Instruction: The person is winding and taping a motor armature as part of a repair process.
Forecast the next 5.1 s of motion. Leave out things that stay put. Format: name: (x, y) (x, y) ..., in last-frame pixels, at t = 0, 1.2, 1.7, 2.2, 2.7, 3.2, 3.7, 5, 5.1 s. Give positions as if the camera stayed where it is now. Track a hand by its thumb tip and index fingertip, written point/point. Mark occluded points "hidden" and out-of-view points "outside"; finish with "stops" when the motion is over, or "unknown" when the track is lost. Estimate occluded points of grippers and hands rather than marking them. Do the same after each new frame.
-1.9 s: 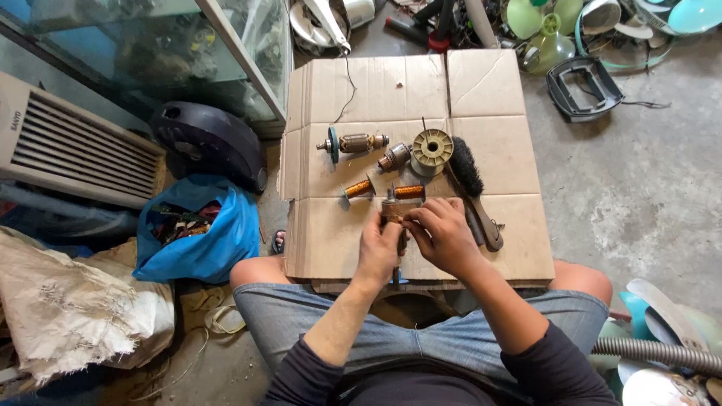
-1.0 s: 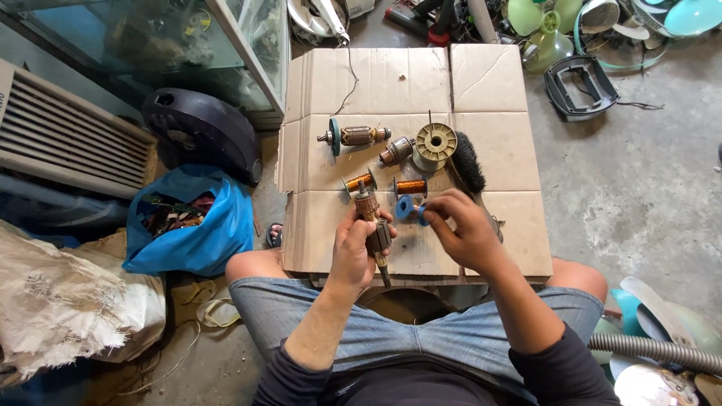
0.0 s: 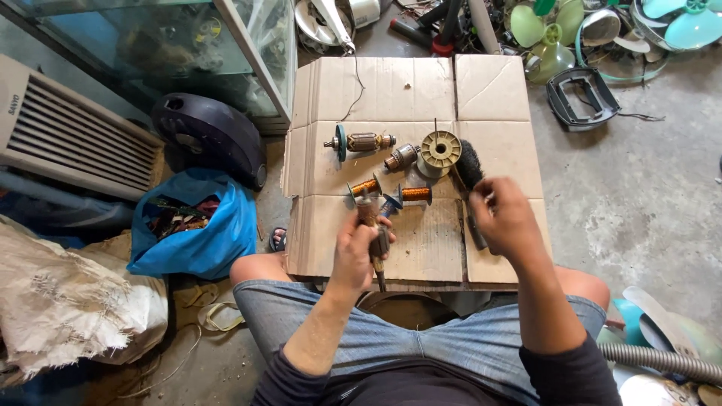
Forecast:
motor armature with long shaft and copper commutator: (375, 238) (405, 272) (407, 260) (420, 264) (418, 266) (417, 265) (411, 260) (395, 255) (394, 255)
left hand: (374, 227)/(377, 214) (398, 269)/(415, 248) (398, 254)/(409, 241) (417, 263)/(421, 246) (417, 270)/(421, 246) (417, 275)/(418, 247) (413, 265)/(411, 239) (396, 248)/(393, 234) (395, 249)/(392, 233)
right hand: (473, 198)/(479, 192) (428, 290)/(422, 271) (427, 289)/(425, 277) (435, 280)/(430, 270) (431, 267)/(427, 253) (430, 262)/(431, 256) (432, 261)/(427, 258) (439, 275)/(436, 256) (435, 276)/(432, 252)

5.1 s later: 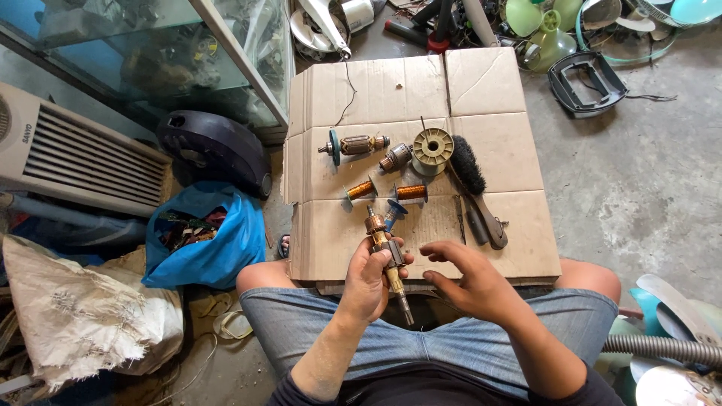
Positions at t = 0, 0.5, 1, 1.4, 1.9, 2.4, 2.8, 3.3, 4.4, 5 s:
motor armature with long shaft and copper commutator: (388, 255) (377, 254) (378, 255) (395, 258) (394, 254) (394, 249) (404, 252) (411, 257) (415, 257) (409, 262)
left hand: (388, 249)/(386, 233) (378, 249)/(375, 233) (384, 249)/(380, 234) (402, 257)/(399, 240) (389, 253)/(396, 235) (386, 249)/(395, 233) (405, 249)/(401, 238) (412, 252)/(411, 243) (415, 250)/(411, 246) (405, 254)/(406, 242)
right hand: (428, 274)/(423, 250) (437, 264)/(431, 266) (445, 252)/(436, 247) (409, 265)/(409, 245) (411, 272)/(404, 256) (407, 277)/(405, 268) (414, 266)/(410, 265) (422, 258)/(420, 262) (424, 250)/(423, 250) (421, 246)/(419, 245)

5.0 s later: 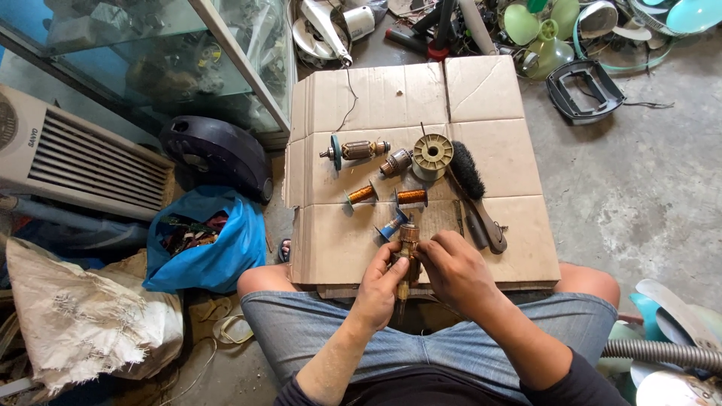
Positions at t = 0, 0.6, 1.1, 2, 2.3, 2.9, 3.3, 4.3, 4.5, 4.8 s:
motor armature with long shaft and copper commutator: (407, 265) (404, 265) (399, 257) (406, 264) (406, 266) (398, 260) (394, 251) (407, 261) (409, 263) (412, 266)
left hand: (403, 258)/(404, 245) (392, 251)/(403, 244) (387, 248)/(400, 249) (403, 252)/(407, 253) (406, 258)/(408, 255) (390, 245)/(399, 244) (380, 235)/(386, 236) (404, 254)/(402, 247) (407, 256)/(403, 249) (409, 263)/(407, 255)
right hand: (419, 249)/(417, 249) (416, 262)/(414, 260) (408, 285)/(405, 277) (412, 258)/(412, 258) (411, 250)/(415, 251) (412, 257)/(413, 256) (407, 266)/(410, 267) (415, 249)/(417, 248) stops

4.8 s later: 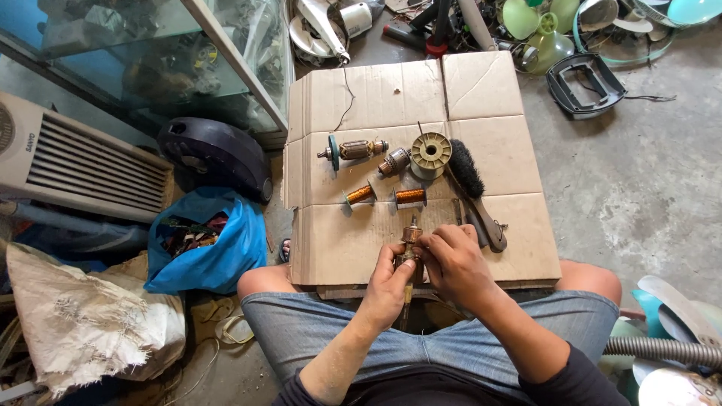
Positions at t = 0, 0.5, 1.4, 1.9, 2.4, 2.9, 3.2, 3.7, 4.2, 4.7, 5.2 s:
motor armature with long shaft and copper commutator: (410, 266) (398, 256) (400, 246) (406, 248) (397, 236) (387, 241) (382, 251) (388, 257) (392, 261) (380, 253) (387, 259)
small blue plastic spool: (414, 235) (414, 235) (414, 235) (414, 235) (414, 235) (415, 264) (405, 254) (408, 253) (400, 233) stops
left hand: (407, 263)/(404, 256) (390, 245)/(394, 237) (394, 236)/(391, 231) (403, 237)/(403, 232) (394, 218)/(396, 219) (383, 219)/(395, 221) (379, 232)/(390, 223) (388, 241)/(396, 227) (394, 245)/(402, 230) (380, 239)/(389, 222) (386, 244)/(396, 230)
right hand: (414, 246)/(416, 246) (413, 254)/(415, 256) (410, 249)/(413, 249) (414, 235)/(417, 236) (414, 211)/(415, 207) (413, 254)/(421, 250) (414, 256)/(423, 252) (443, 246)/(445, 244) (424, 224)/(424, 217) (458, 238)/(457, 231) (432, 213)/(432, 206)

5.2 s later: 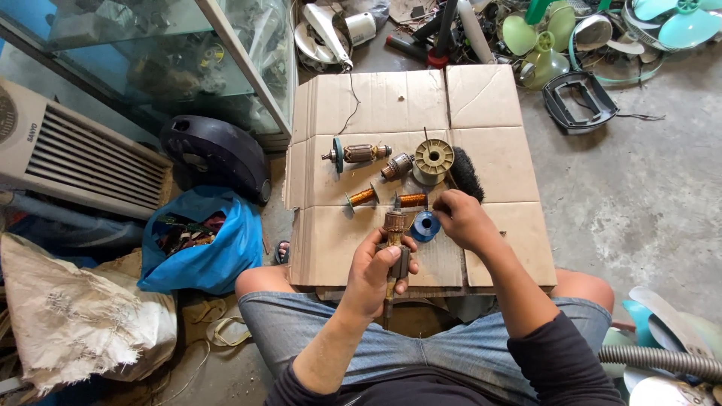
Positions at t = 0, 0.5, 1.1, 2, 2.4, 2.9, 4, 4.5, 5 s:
motor armature with long shaft and copper commutator: (395, 261) (392, 261) (397, 266) (391, 264) (404, 271) (411, 283) (406, 282) (399, 272) (403, 262)
left hand: (395, 245)/(404, 232) (393, 244)/(401, 233) (397, 246)/(407, 239) (391, 244)/(399, 236) (415, 267)/(415, 258) (429, 292)/(419, 267) (406, 287)/(414, 261) (398, 274)/(402, 255) (396, 259)/(397, 245)
right hand: (436, 217)/(436, 210) (448, 238)/(443, 230) (428, 191)/(426, 184) (463, 222)/(460, 211) (440, 266)/(419, 258) (435, 283)/(429, 270) (422, 275)/(423, 269) (424, 275)/(416, 271) (421, 285)/(414, 280)

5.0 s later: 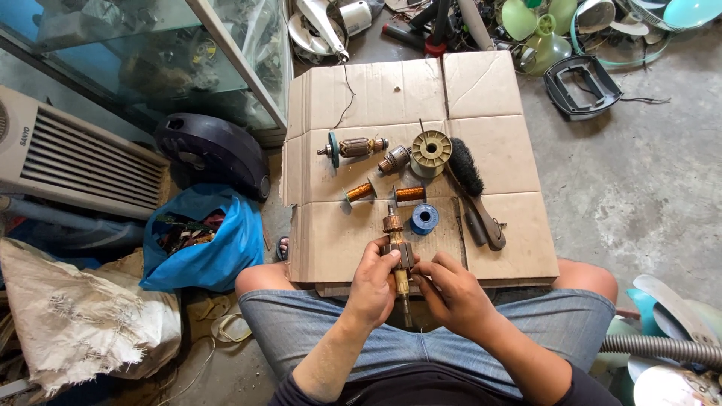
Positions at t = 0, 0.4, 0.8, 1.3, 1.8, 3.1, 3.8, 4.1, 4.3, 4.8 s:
left hand: (392, 252)/(393, 238) (396, 251)/(398, 236) (408, 252)/(404, 242) (412, 261)/(407, 250) (403, 256)/(403, 246) (408, 250)/(407, 245) (412, 262)/(408, 252) (402, 253)/(402, 246) (400, 250)/(399, 244) (393, 242)/(394, 240)
right hand: (418, 277)/(410, 272) (415, 284)/(408, 277) (422, 260)/(414, 260) (422, 249)/(420, 249) (423, 250)/(417, 250) (423, 260)/(419, 264) (420, 246)/(420, 245) (421, 245)/(419, 244) (420, 250)/(418, 248) (417, 264)/(414, 261)

